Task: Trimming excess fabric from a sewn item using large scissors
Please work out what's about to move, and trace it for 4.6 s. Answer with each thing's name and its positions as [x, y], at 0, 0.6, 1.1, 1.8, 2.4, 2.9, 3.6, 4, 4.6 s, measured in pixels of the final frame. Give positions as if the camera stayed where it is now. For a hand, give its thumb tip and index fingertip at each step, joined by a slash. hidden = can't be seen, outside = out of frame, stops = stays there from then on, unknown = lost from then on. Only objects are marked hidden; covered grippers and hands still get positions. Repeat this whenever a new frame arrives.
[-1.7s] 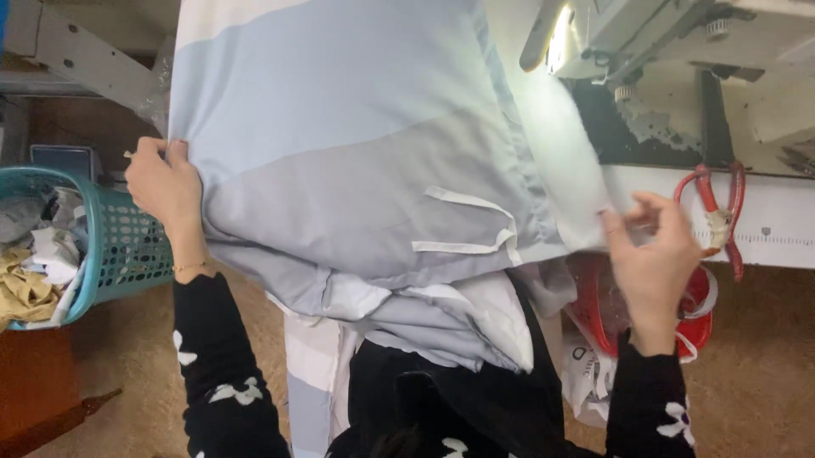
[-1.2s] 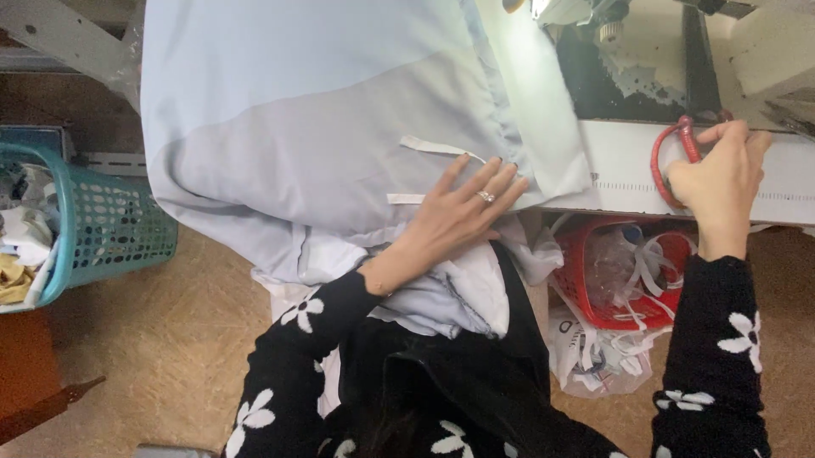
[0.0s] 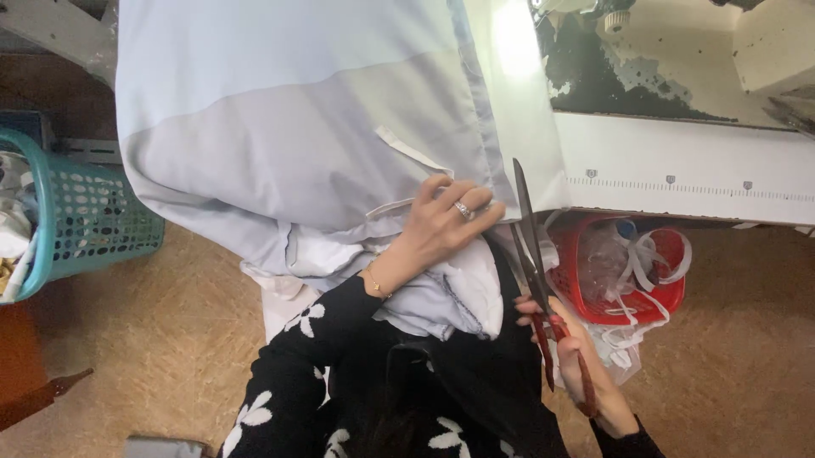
large red-handled scissors: [539, 290] [534, 273] [510, 264] [515, 276] [514, 264] [525, 256] [510, 278] [507, 261] [505, 266]
blue, grey and white striped sewn cover with white padding: [331, 134] [330, 132] [331, 145] [339, 161] [344, 173] stops
left hand: [484, 193]/[497, 206] [476, 215]/[490, 216] [465, 268]/[493, 273] [495, 341]/[512, 351] [514, 408]/[530, 407] [466, 186]/[470, 171] [481, 282]/[489, 270] [487, 322]/[498, 318] [490, 332]/[494, 332]
right hand: [579, 342]/[518, 311] [572, 320]/[526, 316] [536, 300]/[502, 306] [536, 305]/[505, 270] [535, 294]/[491, 265] [569, 278]/[512, 281] [531, 318]/[501, 317] [532, 292]/[502, 270] [530, 305]/[496, 289]

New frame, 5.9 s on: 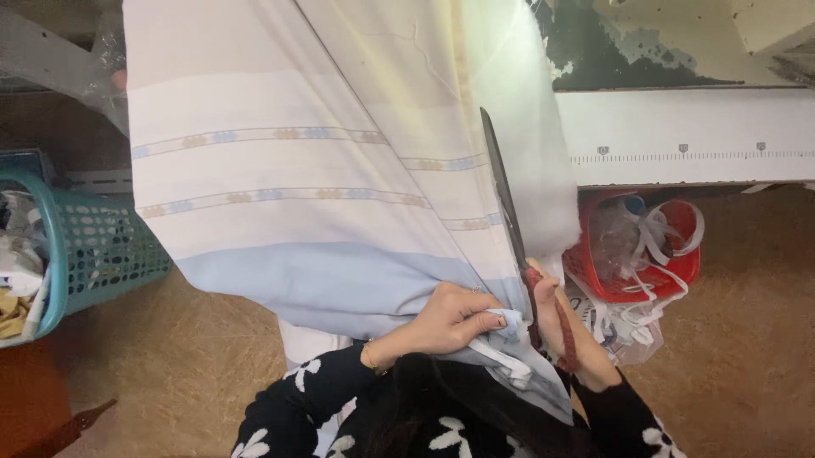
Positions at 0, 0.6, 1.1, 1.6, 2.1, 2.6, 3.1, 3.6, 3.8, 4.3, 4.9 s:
large red-handled scissors: [520, 252] [494, 207] [491, 202] [591, 281] [561, 265] [534, 237] [535, 242] [540, 255] [541, 249] [539, 244] [530, 215]
blue, grey and white striped sewn cover with white padding: [350, 184] [344, 169] [346, 182] [371, 188] [358, 161] [352, 161] [344, 165] [353, 173] [353, 175] [360, 184] [358, 176]
left hand: [505, 320]/[504, 326] [483, 327]/[484, 320] [131, 13]/[117, 40] [259, 280]/[258, 315] [487, 173]/[496, 163] [485, 193]/[494, 191] [503, 231]/[513, 233] [551, 308]/[554, 307] [559, 332]/[562, 327] [569, 368]/[575, 362] [574, 373]/[588, 373]
right hand: [542, 269]/[507, 253] [507, 203]/[480, 205] [520, 206]/[495, 238] [627, 306]/[597, 314] [598, 294]/[568, 303] [583, 259]/[524, 272] [580, 274]/[541, 288] [571, 294]/[551, 297] [582, 280]/[545, 290] [581, 278]/[531, 270] [556, 232]/[524, 248]

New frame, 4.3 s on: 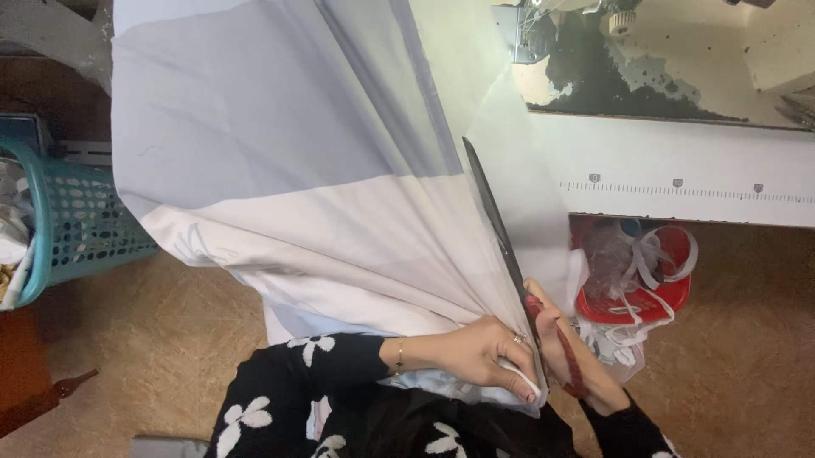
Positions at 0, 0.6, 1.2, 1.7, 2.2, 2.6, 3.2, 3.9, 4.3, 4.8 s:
large red-handled scissors: [514, 270] [510, 238] [524, 242] [530, 293] [532, 288] [518, 266] [510, 248] [493, 236] [539, 284] [525, 274]
blue, grey and white striped sewn cover with white padding: [337, 191] [333, 184] [331, 178] [339, 179] [340, 180] [332, 190] [332, 186] [312, 187] [313, 189] [304, 170]
left hand: [529, 401]/[537, 394] [530, 411]/[545, 411] [461, 188]/[471, 176] [505, 315]/[516, 312] [501, 313]/[511, 313] [510, 341]/[510, 345] [530, 389]/[524, 391] [107, 55]/[103, 84] [243, 208]/[215, 224] [447, 214]/[450, 190]
right hand: [550, 312]/[506, 293] [531, 260]/[502, 268] [561, 263]/[519, 258] [563, 329]/[518, 316] [566, 328]/[536, 328] [546, 300]/[510, 297] [537, 278]/[510, 287] [514, 251]/[503, 272] [564, 315]/[544, 322] [566, 315]/[533, 317]

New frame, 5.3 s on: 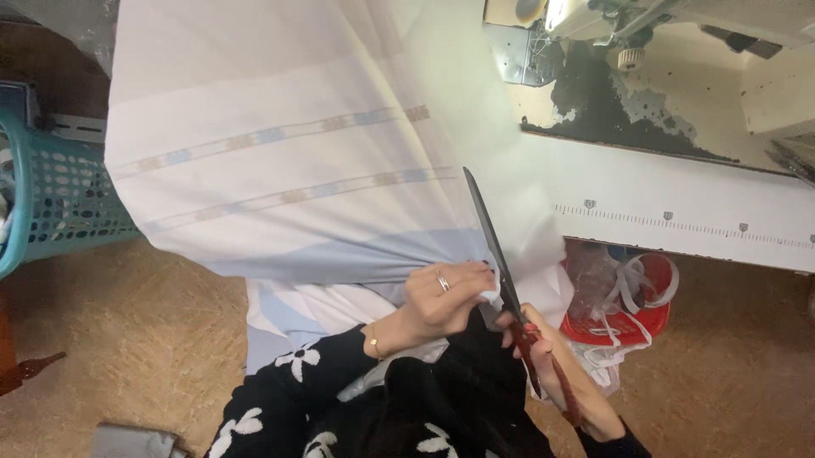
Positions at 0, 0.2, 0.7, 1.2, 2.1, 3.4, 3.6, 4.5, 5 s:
large red-handled scissors: [512, 300] [519, 303] [524, 302] [521, 296] [525, 307] [494, 260] [483, 252] [484, 267] [537, 294]
blue, grey and white striped sewn cover with white padding: [312, 172] [315, 181] [321, 194] [326, 195] [336, 207] [328, 198] [321, 196] [303, 130] [330, 80]
left hand: [485, 287]/[492, 284] [492, 289]/[498, 288] [494, 290]/[499, 289] [513, 330]/[515, 330] [534, 381]/[536, 379] [531, 404]/[530, 402] [528, 409]/[528, 406] outside outside
right hand: [552, 343]/[500, 328] [549, 350]/[528, 348] [566, 358]/[519, 338] [557, 350]/[518, 335] [567, 356]/[523, 342] [534, 301]/[492, 289] [516, 289]/[486, 284] [505, 291]/[491, 303] [543, 338]/[529, 320]

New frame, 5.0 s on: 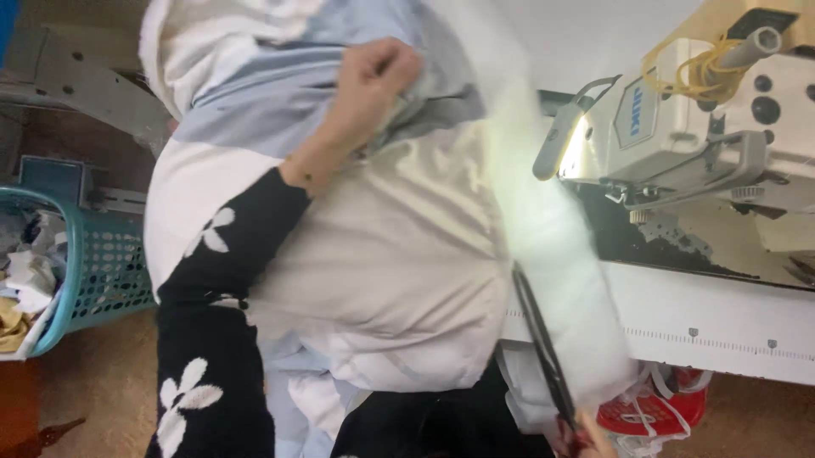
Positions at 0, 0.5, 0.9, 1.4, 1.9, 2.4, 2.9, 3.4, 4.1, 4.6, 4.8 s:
large red-handled scissors: [556, 384] [551, 406] [551, 412] [552, 442] [541, 425] [515, 404] [506, 393] [500, 376] [486, 362] stops
blue, grey and white striped sewn cover with white padding: [357, 210] [356, 227] [337, 241] [330, 256] [335, 262] [325, 267] [327, 281] [328, 284] [336, 293] [313, 309] [313, 309]
left hand: [408, 57]/[402, 77] [317, 92]/[296, 66] [475, 344]/[478, 317] [467, 347]/[471, 339] [466, 363]/[475, 355] [469, 382]/[478, 375] [489, 430]/[498, 428] [502, 454]/[506, 455] outside outside [190, 213]/[161, 201]
right hand: [565, 434]/[550, 414] [578, 453]/[558, 445] outside/[557, 448] outside/[540, 456] outside/[529, 441] [546, 455]/[524, 439] [539, 456]/[514, 433] [536, 439]/[503, 409] [514, 420]/[467, 390] [511, 407]/[493, 402] [511, 412]/[495, 402]

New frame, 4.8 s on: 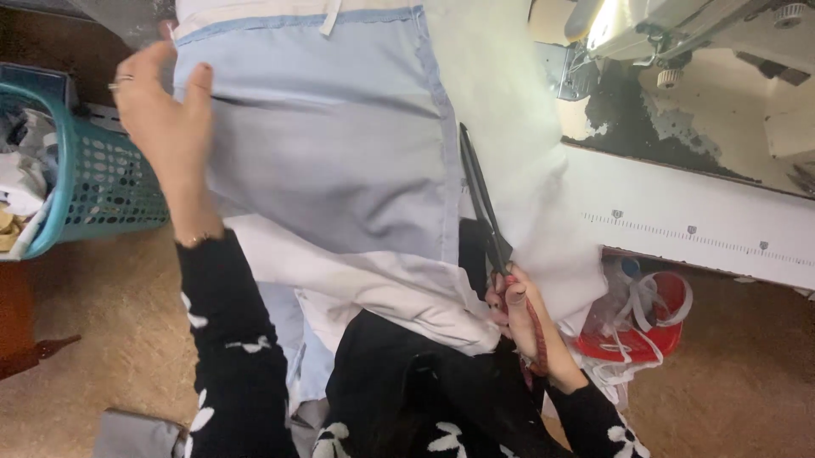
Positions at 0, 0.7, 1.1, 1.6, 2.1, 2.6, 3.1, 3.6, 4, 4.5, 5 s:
large red-handled scissors: [498, 252] [571, 309] [578, 317] [579, 279] [558, 273] [556, 270] [537, 258] [530, 258] [519, 247] [510, 232] [499, 230]
blue, grey and white striped sewn cover with white padding: [331, 184] [380, 192] [391, 178] [383, 190] [383, 187] [378, 197] [381, 204] [376, 205] [377, 218] [373, 224] [375, 230]
left hand: [202, 70]/[172, 49] [278, 184]/[276, 194] [341, 125]/[339, 117] [445, 143]/[405, 85] [450, 155]/[408, 94] [456, 177]/[415, 115] [465, 197]/[422, 129] [438, 151]/[404, 103] [448, 158]/[413, 99] [455, 180]/[421, 119] [456, 196]/[426, 136]
right hand: [521, 286]/[500, 292] [606, 348]/[571, 349] [609, 360]/[584, 353] [634, 313]/[567, 312] [605, 308]/[576, 319] [607, 304]/[551, 308] [589, 295]/[534, 297] [563, 287]/[546, 305] [564, 275]/[512, 284] [549, 271]/[516, 282] [530, 259]/[512, 272]

